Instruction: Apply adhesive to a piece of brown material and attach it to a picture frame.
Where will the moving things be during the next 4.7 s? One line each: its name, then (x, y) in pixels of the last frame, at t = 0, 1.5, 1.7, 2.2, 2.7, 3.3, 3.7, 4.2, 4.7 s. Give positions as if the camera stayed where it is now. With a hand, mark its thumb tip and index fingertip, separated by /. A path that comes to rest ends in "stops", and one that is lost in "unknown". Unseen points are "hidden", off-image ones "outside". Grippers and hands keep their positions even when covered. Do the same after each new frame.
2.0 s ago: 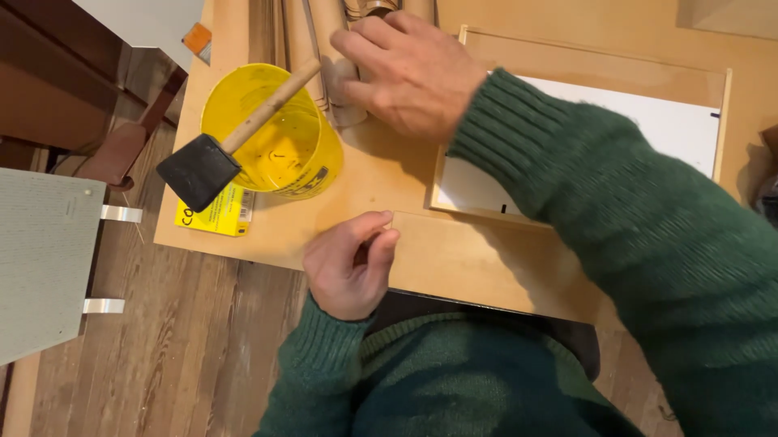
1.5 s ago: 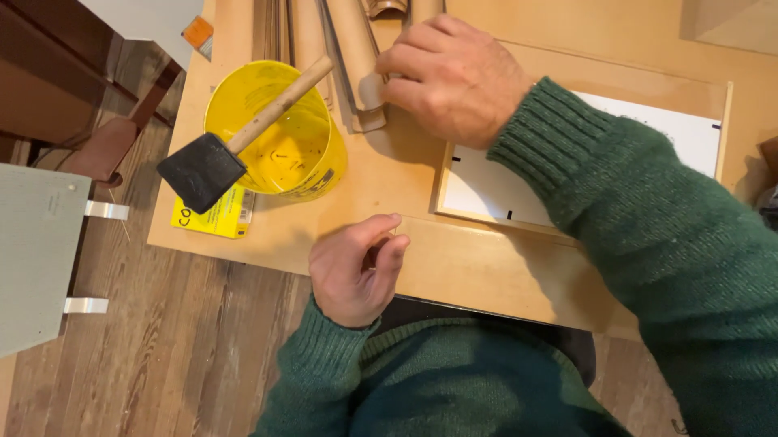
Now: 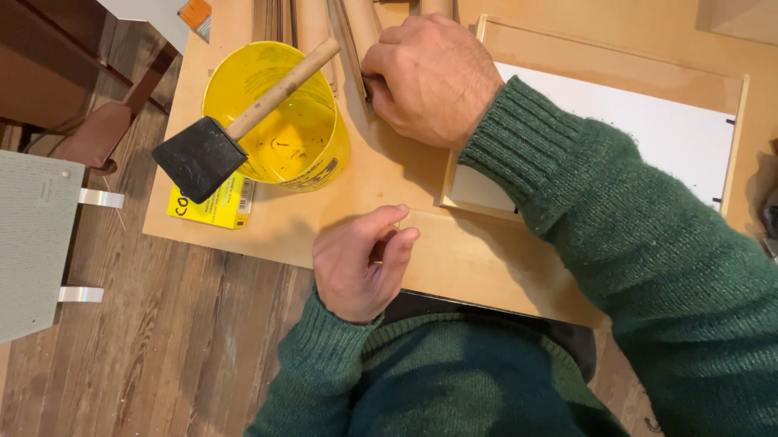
brown paper tape strip: (362, 34) (517, 300) (529, 305) (572, 286) (554, 287) (550, 281) (551, 286) (539, 280) (538, 281)
left hand: (413, 225)/(399, 208) (444, 295)/(444, 253) (450, 296)/(444, 254) (487, 268)/(493, 246) (484, 267)/(489, 254) (479, 265)/(482, 251) (477, 266)/(479, 257) (463, 262)/(470, 253) (466, 263)/(481, 252)
right hand: (377, 84)/(378, 76) (687, 322)/(678, 318) (692, 323)/(684, 314) (693, 326)/(694, 324) (691, 315)/(712, 318) (691, 315)/(702, 303) (695, 313)/(706, 302) (684, 314)/(701, 307) (679, 312)/(703, 308)

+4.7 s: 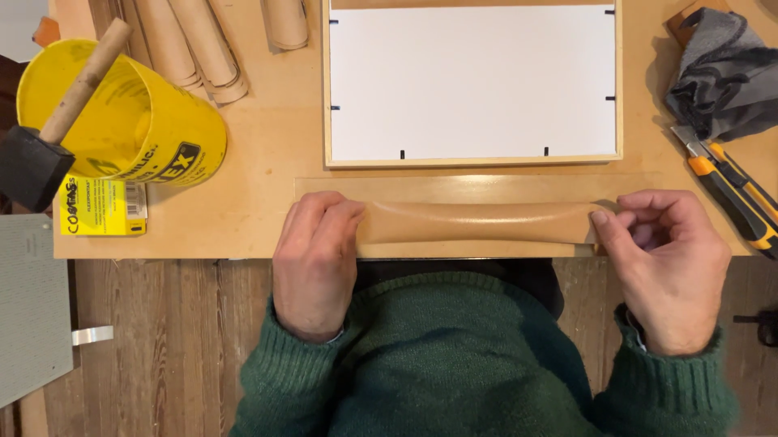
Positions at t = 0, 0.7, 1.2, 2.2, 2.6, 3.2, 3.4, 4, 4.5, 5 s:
black foam brush with wooden handle: (61, 119) (61, 119) (61, 119) (61, 119) (61, 119) (8, 145) (56, 148) (103, 104) (91, 109) (454, 184)
yellow plastic tub: (122, 115) (122, 115) (122, 115) (122, 115) (122, 115) (122, 115) (127, 128) (167, 137) (164, 133) (165, 116)
left hand: (348, 222)/(355, 207) (343, 236)/(361, 207) (372, 258)/(375, 219) (328, 263)/(336, 232) (262, 219)/(237, 220) (197, 193)/(119, 173) (171, 179)/(131, 166) (204, 200)/(179, 176) (189, 190)/(160, 180) (301, 250)/(292, 230)
right hand: (600, 215)/(624, 203) (597, 211)/(625, 211) (402, 279)/(385, 242) (605, 220)/(625, 189) (293, 141)/(282, 122) (21, 101)/(19, 81) (82, 135)/(61, 110) (115, 133)/(91, 90) (118, 140)/(101, 114) (470, 176)/(476, 162)

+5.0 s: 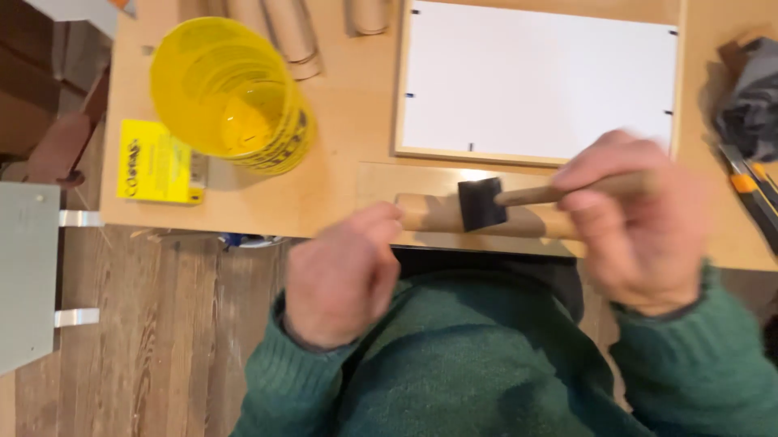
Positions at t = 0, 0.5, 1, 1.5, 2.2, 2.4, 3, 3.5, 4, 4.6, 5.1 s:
black foam brush with wooden handle: (547, 194) (660, 234) (657, 224) (665, 244) (579, 206) (738, 229) (641, 238) (731, 240) (506, 204) (600, 184) (394, 185)
left hand: (384, 243)/(391, 222) (419, 250)/(433, 223) (417, 251)/(429, 220) (417, 244)/(434, 217) (418, 246)/(434, 218) (420, 246)/(436, 218) (430, 233)/(434, 221) (357, 186)/(351, 179) (331, 181)/(326, 167) (319, 183)/(316, 169) (307, 185)/(307, 172)
right hand: (573, 188)/(574, 176) (677, 223)/(690, 228) (700, 216)/(727, 210) (695, 225)/(708, 248) (599, 201)/(603, 194) (769, 217)/(777, 220) (670, 241)/(669, 237) (756, 240)/outside (491, 219)/(516, 212) (598, 195)/(597, 190) (416, 201)/(429, 192)

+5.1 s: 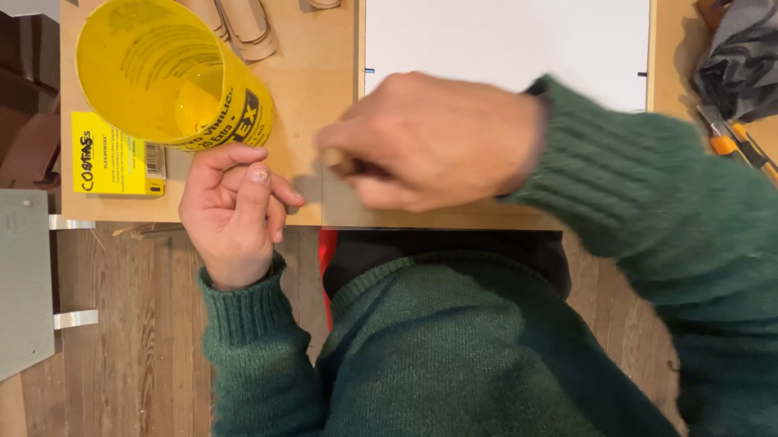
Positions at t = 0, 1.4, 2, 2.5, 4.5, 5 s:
black foam brush with wooden handle: (340, 163) (346, 195) (714, 180) (558, 181) (120, 79) (120, 79)
left hand: (255, 167)/(254, 154) (258, 169)/(266, 194) (260, 160)/(266, 186) (265, 160)/(271, 190) (278, 180)/(282, 206) (279, 171)/(283, 191)
right hand: (360, 176)/(374, 167) (350, 212)/(347, 205) (723, 177)/(711, 172) (578, 187)/(563, 174) unknown

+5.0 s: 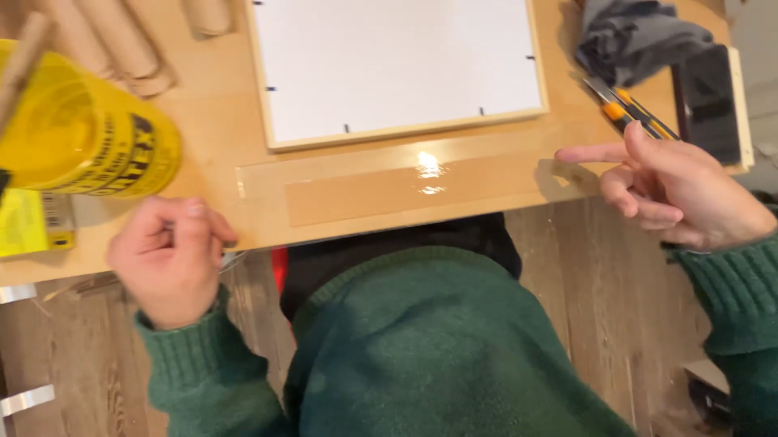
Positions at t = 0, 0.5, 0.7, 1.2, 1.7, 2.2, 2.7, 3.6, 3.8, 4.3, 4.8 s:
brown paper tape strip: (419, 192) (414, 188) (414, 188) (412, 185) (398, 165) (408, 106) (415, 111) (429, 115) stops
left hand: (194, 203)/(204, 223) (194, 194)/(204, 225) (196, 194)/(206, 224) (188, 190)/(195, 211) (354, 246)/(325, 223) (247, 161)/(230, 161) (272, 124)/(259, 118) (417, 239)/(352, 166) stops
right hand: (625, 126)/(567, 158) (618, 136)/(548, 177) (600, 147)/(542, 177) (549, 169)/(539, 151) (509, 109)/(505, 80) (542, 61)/(544, 60) (538, 91)/(545, 96) (554, 96)/(568, 99) (558, 100)/(570, 98) (554, 98)/(562, 91) (556, 98)/(562, 90)

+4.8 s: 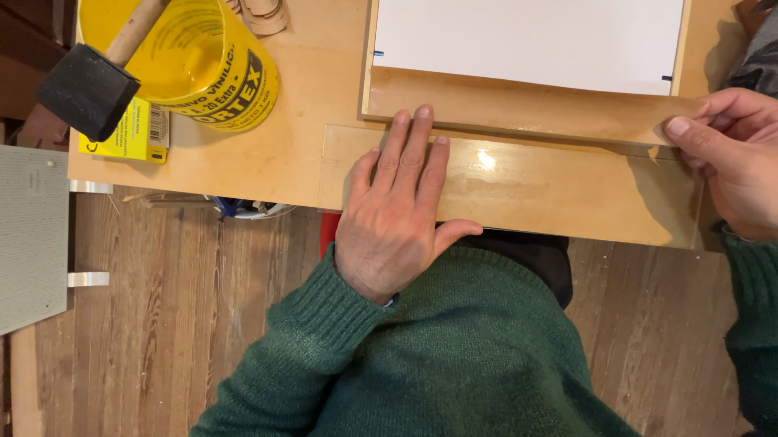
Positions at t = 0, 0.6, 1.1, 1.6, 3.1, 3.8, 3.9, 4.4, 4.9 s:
brown paper tape strip: (523, 107) (522, 107) (516, 105) (512, 106) (519, 113) (520, 114) (520, 114) (521, 111) (506, 108)
left hand: (483, 228)/(436, 138) (467, 210)/(407, 126) (527, 242)/(481, 135) (571, 247)/(534, 143) (642, 263)/(639, 165) (661, 264)/(665, 169) (661, 265)/(664, 169) (638, 261)/(630, 157) (459, 213)/(406, 121)
right hand: (679, 122)/(690, 115) (676, 120)/(688, 113) (676, 119)/(681, 116) (669, 115)/(666, 120) (662, 121)/(659, 119) (670, 128)/(670, 117) (669, 131)/(671, 118) (656, 139)/(669, 126) (640, 137)/(669, 135)

